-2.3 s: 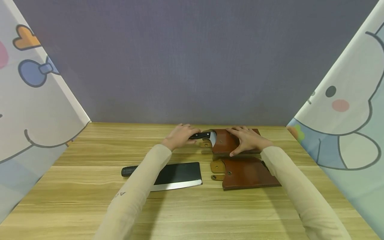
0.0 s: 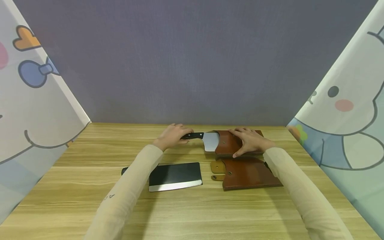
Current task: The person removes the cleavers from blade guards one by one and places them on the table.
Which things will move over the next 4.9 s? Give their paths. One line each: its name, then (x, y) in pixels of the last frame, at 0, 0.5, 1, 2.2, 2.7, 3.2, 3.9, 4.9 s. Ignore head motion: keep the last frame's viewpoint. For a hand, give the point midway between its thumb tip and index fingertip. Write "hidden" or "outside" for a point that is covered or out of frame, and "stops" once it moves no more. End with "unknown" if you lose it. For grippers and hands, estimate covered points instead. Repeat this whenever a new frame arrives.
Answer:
silver cleaver with black handle: (211, 141) (211, 141) (210, 140) (203, 140) (200, 141) (197, 141) (192, 141) (184, 142)
brown leather blade guard: (236, 143) (237, 143) (239, 142) (241, 143) (242, 143) stops
left hand: (191, 138) (189, 138) (187, 137) (180, 137) (176, 138) (173, 139) (168, 138) (158, 139)
right hand: (232, 144) (234, 144) (235, 144) (238, 145) (239, 145) stops

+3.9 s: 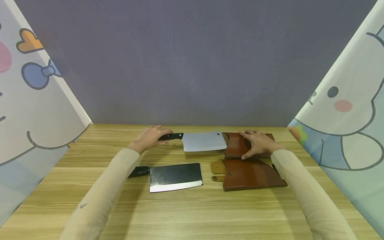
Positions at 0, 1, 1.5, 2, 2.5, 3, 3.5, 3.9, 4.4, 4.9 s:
silver cleaver with black handle: (193, 141) (184, 142) (178, 143) (172, 146) (169, 148) stops
brown leather blade guard: (245, 145) (245, 145) (240, 144) (237, 143) stops
left hand: (168, 139) (158, 140) (151, 142) (145, 144) (141, 146) stops
right hand: (242, 146) (241, 145) (236, 145) (232, 145) unknown

